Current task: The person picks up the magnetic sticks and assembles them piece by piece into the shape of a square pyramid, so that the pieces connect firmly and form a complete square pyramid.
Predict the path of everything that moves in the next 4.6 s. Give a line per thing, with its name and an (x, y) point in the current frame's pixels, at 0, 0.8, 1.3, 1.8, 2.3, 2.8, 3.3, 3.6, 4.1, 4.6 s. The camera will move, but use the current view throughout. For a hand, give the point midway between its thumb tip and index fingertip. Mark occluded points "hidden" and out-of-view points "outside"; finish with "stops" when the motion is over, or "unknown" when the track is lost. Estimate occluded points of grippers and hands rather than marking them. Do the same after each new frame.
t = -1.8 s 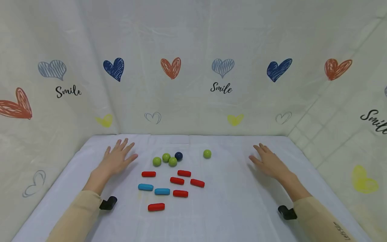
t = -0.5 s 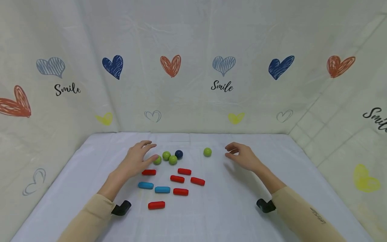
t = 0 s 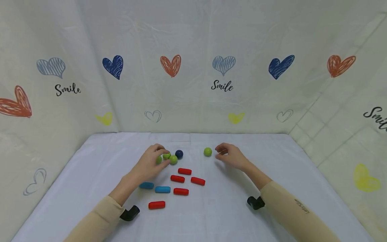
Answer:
green magnetic ball: (207, 152) (207, 152) (207, 152) (208, 153) (209, 154) (211, 156) (210, 159) (210, 160) (209, 164) (208, 164)
red magnetic stick: (198, 181) (198, 181) (198, 182) (199, 182) (199, 181) (198, 172) (197, 166) stops
left hand: (175, 159) (199, 178) (202, 183) (203, 183) (203, 183) (202, 173) (202, 168) stops
right hand: (221, 154) (215, 151) (211, 151) (212, 152) (213, 154) (214, 156) (214, 159) (213, 161) (212, 165) (211, 165)

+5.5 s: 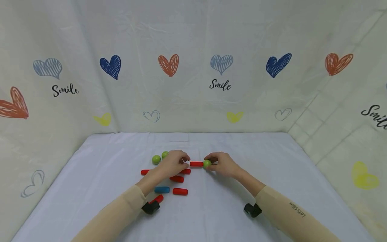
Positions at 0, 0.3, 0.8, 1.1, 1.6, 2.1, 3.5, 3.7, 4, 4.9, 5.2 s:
green magnetic ball: (156, 159) (156, 159) (156, 159) (156, 159) (156, 159) (156, 160) (168, 157) (172, 157) (177, 158) (188, 162) (190, 162)
left hand: (195, 164) (188, 162) (172, 153) (165, 151) (163, 157) (163, 159) (175, 157) (179, 158) (184, 160) (197, 163) (198, 163)

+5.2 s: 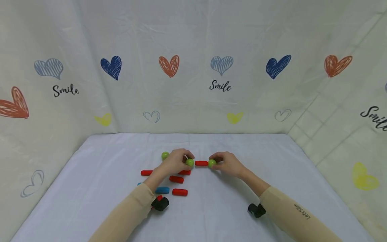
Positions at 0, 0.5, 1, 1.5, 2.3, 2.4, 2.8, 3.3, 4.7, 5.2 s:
green magnetic ball: (212, 163) (212, 163) (212, 164) (217, 167) (218, 176) (218, 176) (218, 176) (218, 179) (212, 186) (211, 187)
red magnetic stick: (201, 163) (201, 163) (202, 164) (206, 164) (208, 168) (209, 169) (209, 169) (208, 171) (209, 176) (208, 176)
green magnetic ball: (190, 163) (190, 163) (191, 164) (196, 162) (199, 163) (200, 163) (200, 163) (199, 165) (205, 165) (205, 165)
red magnetic stick: (184, 173) (184, 173) (184, 173) (184, 173) (184, 173) (184, 173) (184, 173) (184, 172) (190, 169) (192, 167)
left hand: (198, 164) (199, 163) (198, 163) (193, 166) (190, 171) (190, 171) (190, 172) (190, 172) (196, 170) (199, 167)
right hand: (216, 164) (216, 164) (217, 164) (221, 168) (220, 169) (218, 166) (210, 162) (208, 164) (211, 168) (211, 168)

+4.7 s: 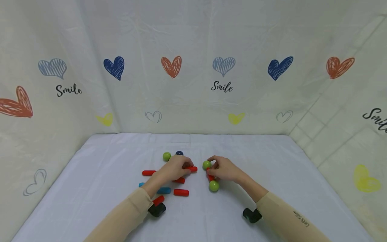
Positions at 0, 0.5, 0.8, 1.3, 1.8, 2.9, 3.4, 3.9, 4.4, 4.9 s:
left hand: (197, 170) (200, 168) (201, 167) (202, 167) (198, 163) (176, 152) (175, 154) (173, 155) (169, 157) (169, 157)

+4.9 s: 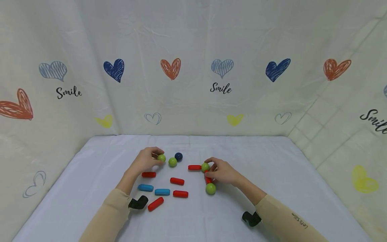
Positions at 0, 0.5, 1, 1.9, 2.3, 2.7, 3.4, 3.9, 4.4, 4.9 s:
green magnetic ball: (211, 189) (211, 189) (212, 189) (214, 189) (213, 190) (213, 190) (211, 191) (206, 191) (199, 186) (198, 186)
green magnetic ball: (205, 167) (206, 167) (206, 168) (208, 168) (208, 168) (209, 168) (211, 169) (216, 170) (219, 178) (219, 178)
red magnetic stick: (195, 167) (195, 167) (196, 168) (197, 168) (198, 169) (198, 169) (200, 168) (206, 166) (213, 168) (213, 168)
green magnetic ball: (161, 159) (169, 160) (178, 164) (186, 169) (187, 169) (188, 169) (189, 167) (197, 162) (207, 160) (208, 160)
left hand: (168, 158) (176, 160) (185, 165) (194, 169) (194, 170) (195, 170) (192, 170) (188, 175) (186, 179) (186, 182)

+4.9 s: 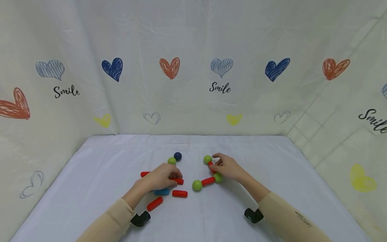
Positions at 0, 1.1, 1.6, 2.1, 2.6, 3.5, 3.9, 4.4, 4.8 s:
green magnetic ball: (197, 186) (190, 186) stops
red magnetic stick: (208, 182) (203, 186) stops
green magnetic ball: (218, 177) (215, 186) stops
red magnetic stick: (177, 181) (191, 169) (198, 165) stops
left hand: (185, 182) (199, 170) (205, 167) (207, 165) (206, 165) (185, 152) (179, 157) (178, 162) (180, 167)

